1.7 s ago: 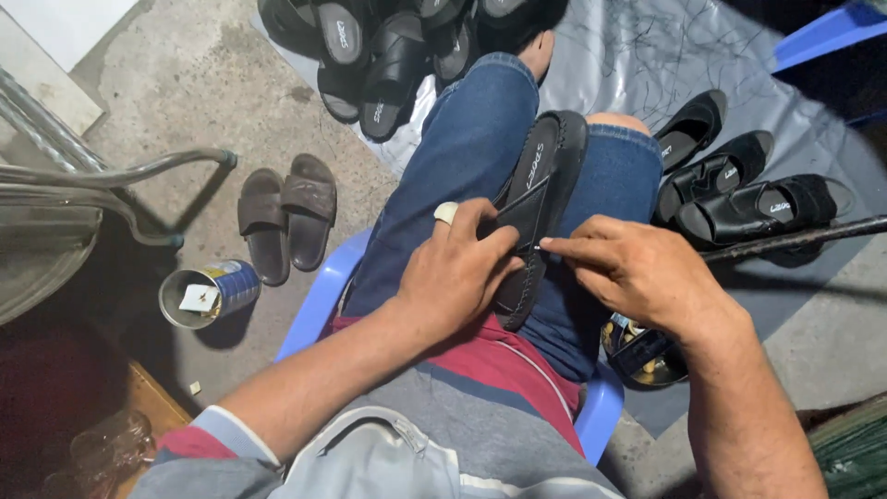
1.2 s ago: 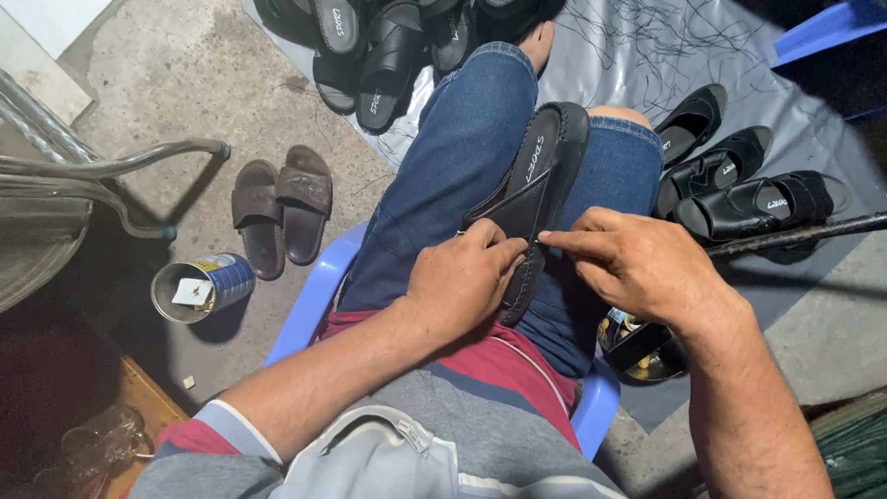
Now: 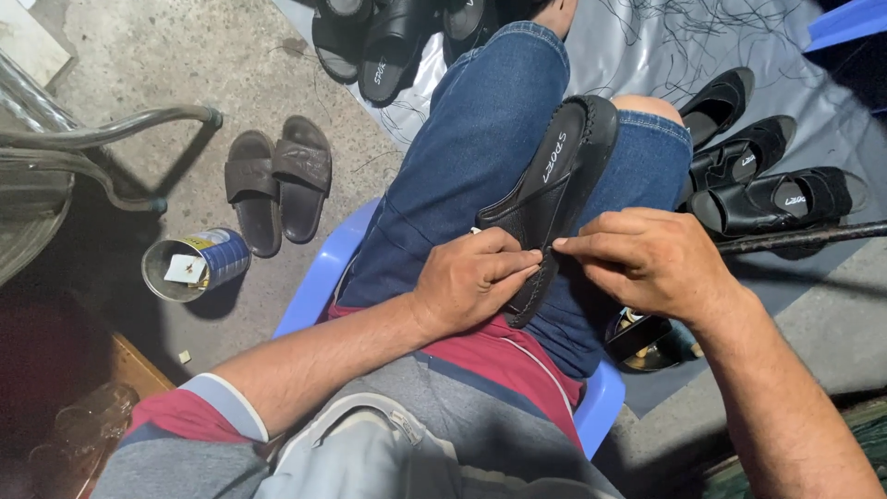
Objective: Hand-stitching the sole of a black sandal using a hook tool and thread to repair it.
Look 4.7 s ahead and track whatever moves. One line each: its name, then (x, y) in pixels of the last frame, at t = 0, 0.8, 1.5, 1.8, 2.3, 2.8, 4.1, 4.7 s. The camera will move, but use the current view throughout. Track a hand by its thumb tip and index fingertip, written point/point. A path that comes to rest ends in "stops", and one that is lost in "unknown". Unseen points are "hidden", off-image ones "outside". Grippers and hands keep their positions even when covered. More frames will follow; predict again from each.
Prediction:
black slide sandal: (547, 205) (540, 205) (574, 212) (560, 208) (564, 208) (561, 211) (549, 213) (553, 214)
brass-handled hook awl: (553, 249) (535, 247) (546, 246) (551, 246) (553, 249) (555, 251) (539, 252) (548, 254)
left hand: (535, 267)/(542, 255) (518, 269)/(530, 259) (539, 277)/(556, 269) (518, 244)/(515, 224) (516, 271)/(564, 232) (527, 267)/(560, 222) (513, 267)/(527, 197) (523, 274)/(527, 197)
right hand: (582, 257)/(557, 245) (554, 259)/(549, 249) (575, 270)/(566, 253) (579, 261)/(561, 247) (583, 276)/(560, 249) (585, 272)/(557, 254) (562, 262)/(547, 243) (568, 263)/(553, 250)

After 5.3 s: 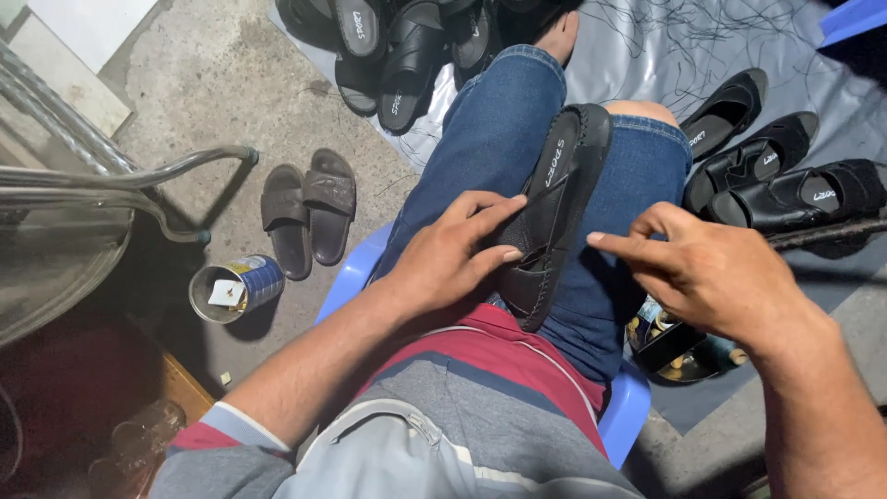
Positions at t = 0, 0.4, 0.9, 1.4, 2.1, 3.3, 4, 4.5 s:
black slide sandal: (556, 215) (556, 216) (555, 216) (547, 221) (534, 219) (543, 220) (544, 193) (551, 195)
brass-handled hook awl: (605, 272) (641, 285) (655, 257) (690, 264) (601, 264) outside (612, 236) (634, 236)
black stitching thread: hidden hidden (590, 243) (497, 268) (511, 265) (518, 268) (559, 232) (574, 232)
left hand: (514, 255)/(523, 200) (538, 270)/(526, 189) (548, 240)/(523, 194) (489, 279)/(479, 222) (483, 300)/(490, 267) (483, 248)/(480, 238) (505, 298)/(521, 310) (533, 264)/(528, 216)
right hand: (639, 270)/(594, 238) (601, 317)/(600, 227) (614, 239)/(615, 230) (661, 240)/(651, 228) (567, 256)/(571, 272) outside (575, 225)/(575, 217) (591, 222)/(590, 217)

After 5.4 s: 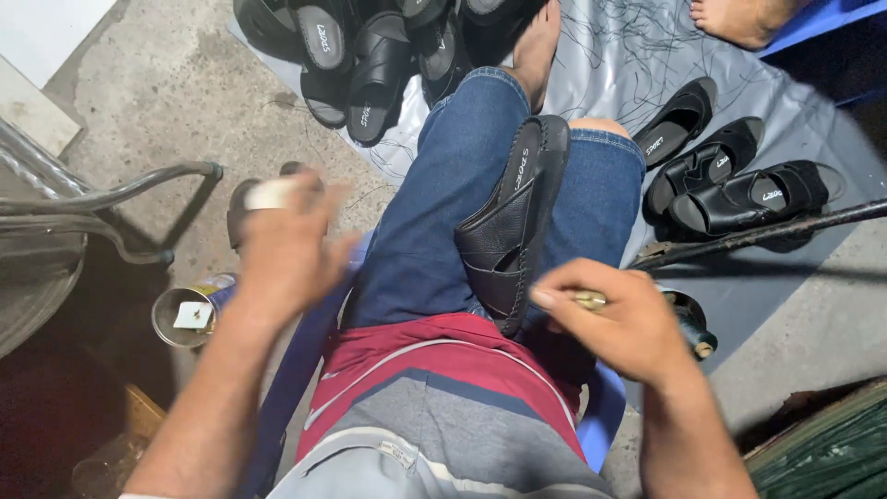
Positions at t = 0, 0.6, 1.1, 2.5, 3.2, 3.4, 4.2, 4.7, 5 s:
black slide sandal: (517, 225) (517, 225) (530, 219) (543, 216) (538, 211) (538, 210) (537, 214) (534, 228) (533, 232)
brass-handled hook awl: (588, 299) (557, 268) (536, 246) hidden (545, 235) (546, 234) (539, 238) stops
left hand: (357, 237)/(346, 185) (200, 230)/(158, 214) (522, 272)/(514, 184) (528, 218)/(554, 180) (526, 214)/(553, 178) (527, 214)/(552, 177) (531, 215)/(549, 175) (524, 259)/(513, 242) (515, 256)/(512, 243)
right hand: (538, 300)/(538, 300) (599, 268)/(572, 233) (576, 262)/(542, 241) (573, 258)/(551, 237) (572, 238)/(550, 229) (573, 237)/(551, 231) (556, 246)/(550, 232) (550, 257)/(543, 241) (551, 262)/(545, 239)

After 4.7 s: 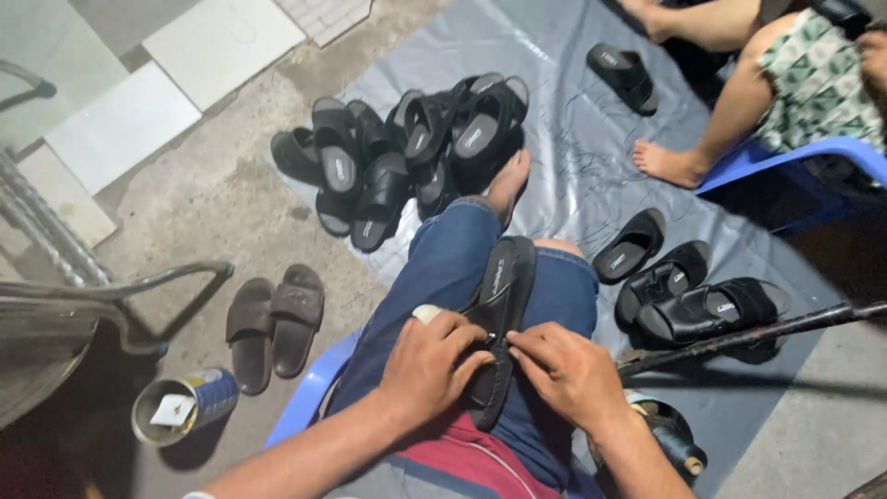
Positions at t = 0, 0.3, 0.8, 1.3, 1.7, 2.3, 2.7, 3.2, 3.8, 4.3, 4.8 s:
brass-handled hook awl: (500, 338) (503, 341) hidden hidden hidden hidden hidden (498, 339) hidden hidden (582, 355)
left hand: (491, 353)/(482, 338) (484, 351)/(482, 340) (453, 366)/(455, 353) (467, 378)/(466, 378) (490, 374)/(480, 350) (461, 372)/(457, 358) (482, 344)/(493, 335) (475, 339)/(468, 328) (476, 357)/(484, 333) (482, 339)/(480, 322) (471, 351)/(469, 334)
right hand: (514, 353)/(508, 338) (516, 358)/(511, 337) (518, 359)/(507, 343) (515, 351)/(506, 341) (516, 352)/(502, 335) (517, 355)/(505, 344) (512, 352)/(503, 340) (511, 353)/(502, 341) (517, 357)/(506, 343) (579, 366)/(540, 328) (544, 363)/(562, 303)

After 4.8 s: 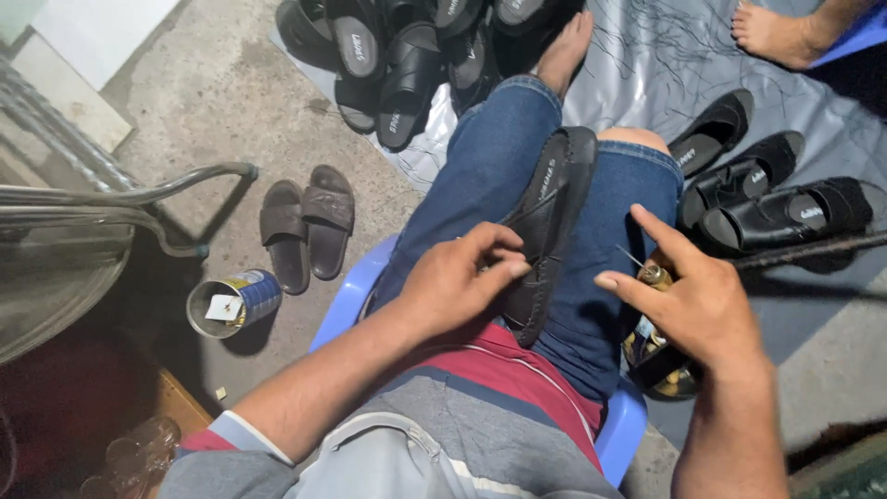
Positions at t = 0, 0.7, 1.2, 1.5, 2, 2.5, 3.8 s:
brass-handled hook awl: (651, 273) (612, 269) (562, 262) (574, 267) (597, 275) (602, 263) (609, 280)
black stitching thread: hidden (550, 274) (525, 263) (525, 269) (524, 279) (553, 260) (450, 277)
left hand: (522, 268)/(518, 248) (514, 291)/(521, 261) (515, 273)/(507, 248) (484, 249)/(487, 247) (491, 285)/(483, 286) (498, 303)/(520, 300) (351, 294)/(338, 307)
right hand: (605, 282)/(633, 212) (575, 266)/(575, 280) (540, 259)/(535, 247) unknown

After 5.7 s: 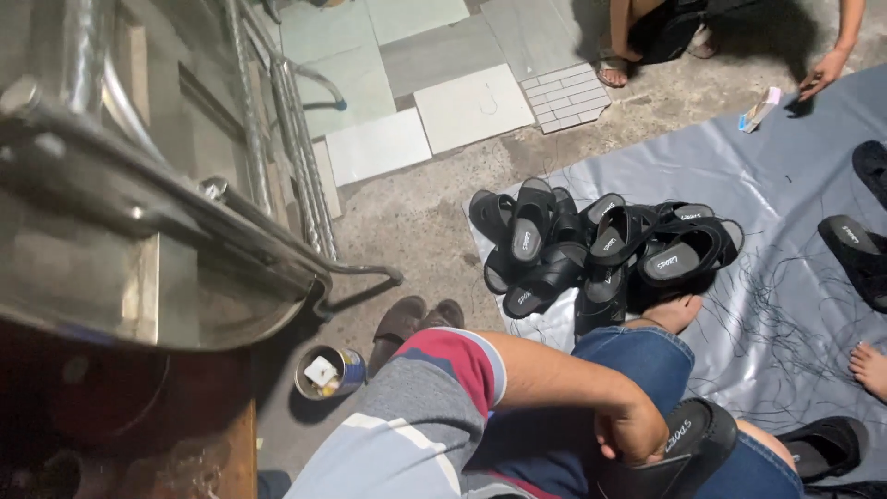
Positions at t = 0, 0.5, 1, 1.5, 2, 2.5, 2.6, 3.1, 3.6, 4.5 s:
black slide sandal: (672, 460) (677, 483) (662, 494) (670, 480) (669, 480) (689, 489) (688, 485) (688, 481) (687, 478) (692, 469)
left hand: (625, 466)/(630, 471) (638, 462)/(640, 476) (645, 476)/(630, 474) (621, 420)/(632, 437) (398, 231)/(402, 216) outside/(679, 452) outside/(677, 454) outside/(683, 456) outside/(690, 475) (650, 457)/(648, 462)

